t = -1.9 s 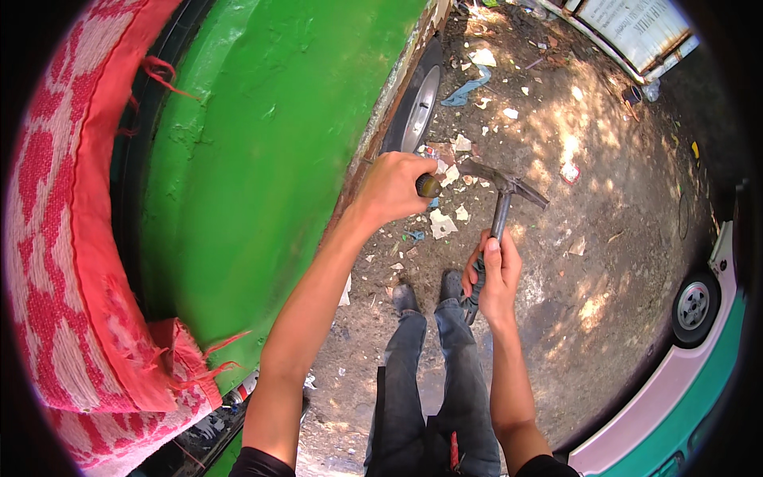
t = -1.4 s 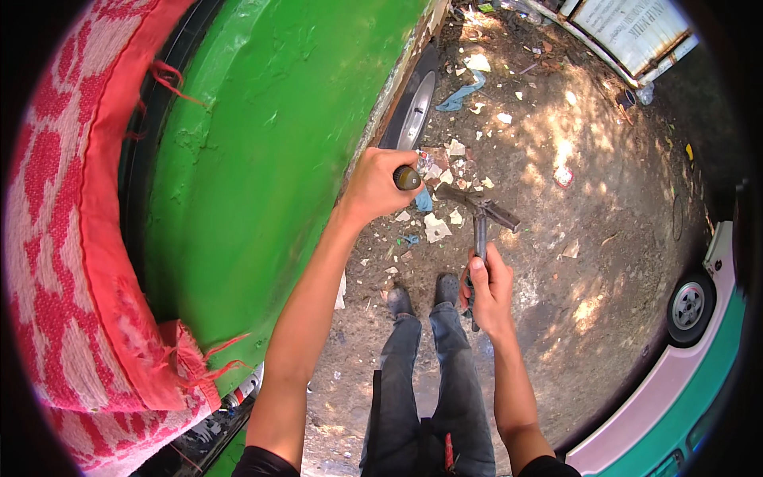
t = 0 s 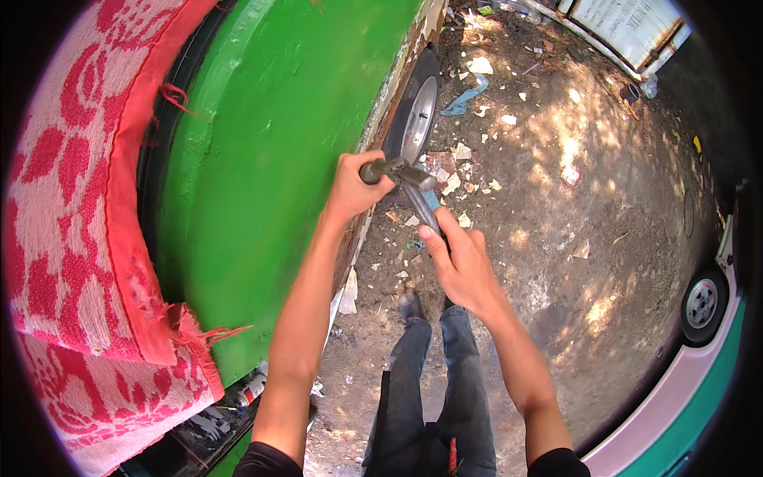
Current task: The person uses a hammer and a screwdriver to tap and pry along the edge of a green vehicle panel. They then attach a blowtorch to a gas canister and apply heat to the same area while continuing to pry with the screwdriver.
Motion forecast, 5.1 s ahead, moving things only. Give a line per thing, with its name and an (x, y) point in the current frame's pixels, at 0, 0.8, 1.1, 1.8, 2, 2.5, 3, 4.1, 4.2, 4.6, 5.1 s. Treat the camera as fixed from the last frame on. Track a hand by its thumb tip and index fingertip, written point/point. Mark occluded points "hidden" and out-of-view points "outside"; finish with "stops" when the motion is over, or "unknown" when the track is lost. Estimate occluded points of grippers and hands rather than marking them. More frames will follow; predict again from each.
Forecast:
metal claw hammer: (421, 206) (485, 236) (466, 251) (455, 268) (449, 269) (462, 271) (461, 275) (433, 205) (430, 204) (412, 216) (349, 266)
black and yellow screwdriver: (370, 173) (391, 212) (377, 233) (370, 225) (375, 198) (369, 208) (368, 208) (411, 248) (415, 245) (425, 214) (393, 219)
left hand: (389, 179)/(378, 176) (404, 230)/(409, 216) (389, 246)/(394, 235) (380, 242)/(379, 237) (390, 214)/(385, 209) (381, 222)/(378, 216) (381, 221)/(381, 213) (415, 241)/(414, 231) (420, 240)/(415, 227) (416, 242)/(410, 232) (366, 289)/(356, 271)
right hand: (420, 234)/(433, 237) (477, 252)/(470, 268) (459, 271)/(457, 287) (445, 285)/(442, 298) (441, 287)/(439, 301) (453, 288)/(448, 300) (454, 288)/(447, 299) (432, 221)/(418, 220) (431, 219)/(416, 213) (418, 226)/(409, 211) (392, 218)/(393, 200)

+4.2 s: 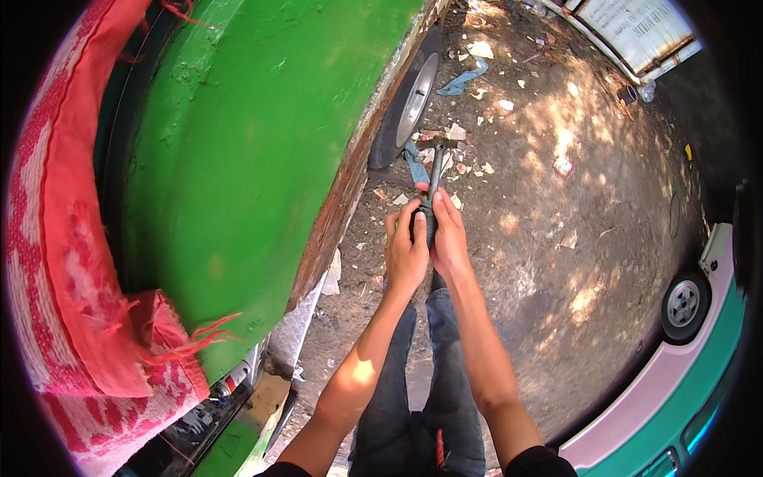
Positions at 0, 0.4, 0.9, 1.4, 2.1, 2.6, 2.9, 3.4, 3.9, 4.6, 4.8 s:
metal claw hammer: (435, 179) (414, 190) (343, 243) (326, 238) stops
black and yellow screwdriver: (416, 222) (428, 190) (394, 193) (357, 187) (357, 185) (353, 186) (350, 184) (364, 165) (351, 191) (358, 185) (371, 158)
left hand: (423, 217)/(416, 202) (417, 219)/(411, 208) (362, 268)/(351, 249) (340, 262)/(334, 250) (340, 259)/(335, 245) (339, 261)/(334, 247) (338, 255)/(334, 240) (339, 249)/(336, 238) (336, 257)/(332, 249) stops
right hand: (435, 195)/(419, 188) (420, 202)/(411, 185) (393, 192)/(394, 173) (356, 184)/(364, 164) (354, 182)/(358, 162) (357, 178)/(358, 159) (354, 179)/(357, 162) (361, 170)/(362, 153) (355, 186)/(354, 166) (359, 184)/(362, 164) (366, 168)/(369, 152)

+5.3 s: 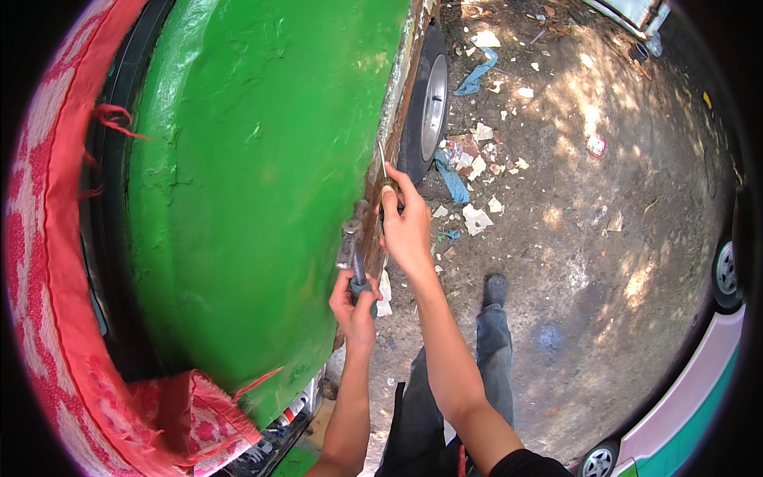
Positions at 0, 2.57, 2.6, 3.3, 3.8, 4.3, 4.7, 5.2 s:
black and yellow screwdriver: (389, 185) (395, 166) (396, 173) (389, 180) (398, 139) (391, 181) (396, 170) (400, 155)
left hand: (370, 290)/(365, 280) (371, 285)/(367, 277) (372, 284)/(367, 275) (381, 284)/(377, 273) (383, 291)/(380, 280) (376, 283)/(373, 273) (379, 276)/(374, 265) (382, 278)/(377, 266)
right hand: (388, 191)/(387, 172) (392, 171)/(389, 154) (391, 175)/(389, 158) (388, 179)/(386, 164) (397, 147)/(394, 135) (393, 171)/(392, 153) (393, 174)/(392, 157) (397, 162)/(395, 149)

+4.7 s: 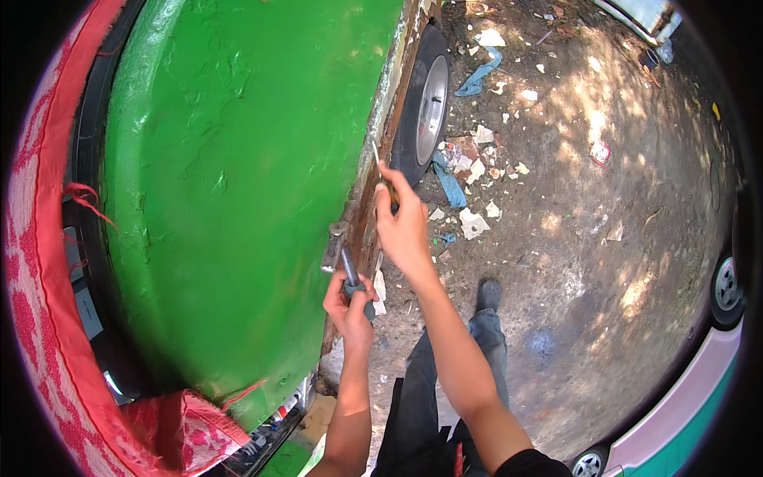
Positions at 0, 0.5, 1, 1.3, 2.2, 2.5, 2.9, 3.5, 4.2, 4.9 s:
metal claw hammer: (349, 267) (354, 269) (353, 270) (354, 272) (353, 268) (352, 269) (349, 270) (350, 279) (352, 282) (355, 307)
black and yellow screwdriver: (384, 184) (388, 168) (386, 168) (383, 190) (382, 187) (381, 185) (385, 162) (386, 165) (379, 192) (443, 281)
left hand: (364, 289)/(359, 278) (367, 291)/(363, 279) (367, 290)/(363, 277) (369, 292)/(365, 279) (368, 287)/(364, 277) (367, 289)/(363, 279) (365, 291)/(359, 282) (366, 299)/(362, 290) (366, 303)/(362, 294) (367, 327)/(363, 320)
right hand: (380, 189)/(381, 170) (384, 176)/(384, 160) (379, 180)/(380, 162) (380, 192)/(380, 173) (381, 184)/(382, 163) (379, 179)/(378, 160) (380, 177)/(380, 160) (380, 179)/(380, 160) (377, 198)/(377, 177) (443, 276)/(438, 251)

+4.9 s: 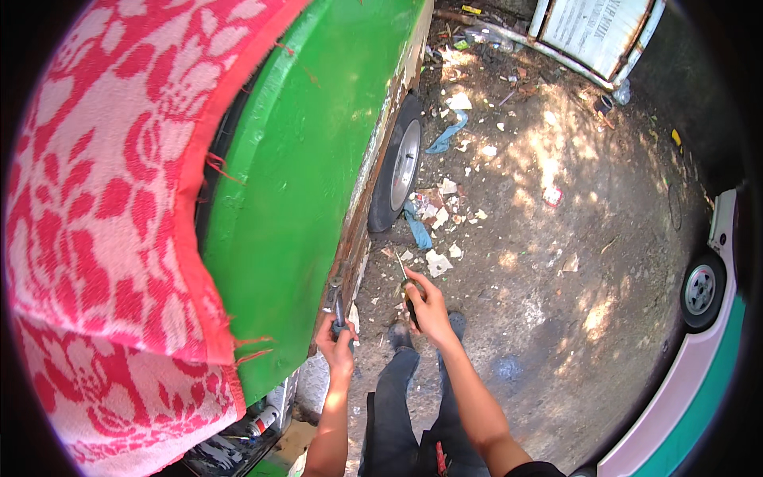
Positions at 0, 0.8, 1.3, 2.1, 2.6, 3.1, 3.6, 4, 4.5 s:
metal claw hammer: (339, 311) (322, 431) (287, 474) (257, 463) (250, 414) (262, 380) (266, 370) stops
black and yellow screwdriver: (408, 290) (459, 433) outside (294, 470) (267, 400) (261, 361) (261, 361) (261, 363) (263, 367)
left hand: (347, 328)/(345, 322) (337, 433)/(338, 427) (295, 471)/(304, 472) (265, 460)/(276, 462) (260, 413)/(268, 412) (269, 376)/(273, 376) (275, 370)/(269, 367) (285, 387)/(278, 379) (296, 419)/(299, 420)
right hand: (407, 285)/(403, 268) (458, 410)/(457, 377) (361, 471)/(365, 460) (309, 458)/(314, 451) (284, 396)/(285, 388) (276, 357)/(271, 347) (279, 358)/(272, 346) (284, 363)/(275, 349) (286, 365)/(279, 353)

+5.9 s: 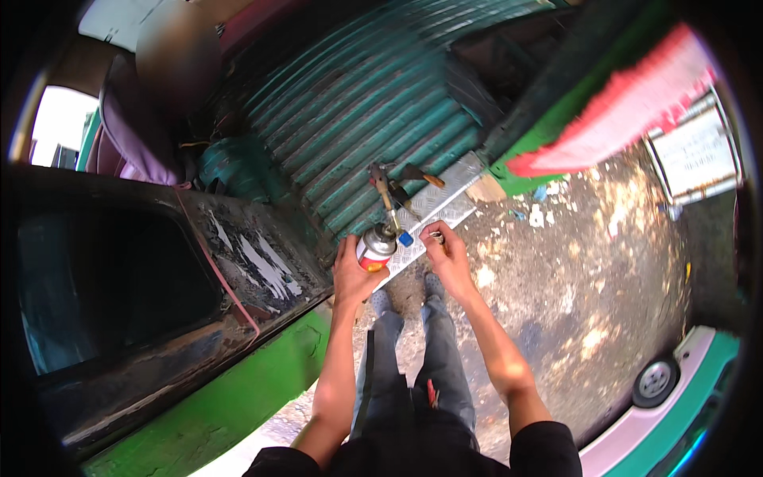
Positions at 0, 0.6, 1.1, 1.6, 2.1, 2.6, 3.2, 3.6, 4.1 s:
gas canister with blowtorch head: (376, 247) (471, 327) (434, 333) (413, 318) (391, 303) (366, 306) (347, 308) (359, 310) (366, 304)
small orange lighter: (436, 237) (459, 277) (478, 314) (471, 297) (463, 282) (456, 267) (438, 235) (449, 247) (460, 233)
left hand: (386, 269)/(361, 245) (447, 324)/(445, 293) (421, 323)/(403, 286) (408, 312)/(387, 268) (388, 310)/(375, 257) (356, 319)/(358, 263) (343, 327)/(336, 264) (354, 326)/(350, 275) (359, 319)/(361, 275)
right hand: (424, 236)/(423, 236) (493, 326)/(500, 332) (468, 302)/(466, 310) (448, 286)/(458, 285) (430, 283)/(444, 282) (466, 240)/(448, 260) (432, 229)/(431, 245) (451, 224)/(441, 235) (467, 217)/(452, 236)

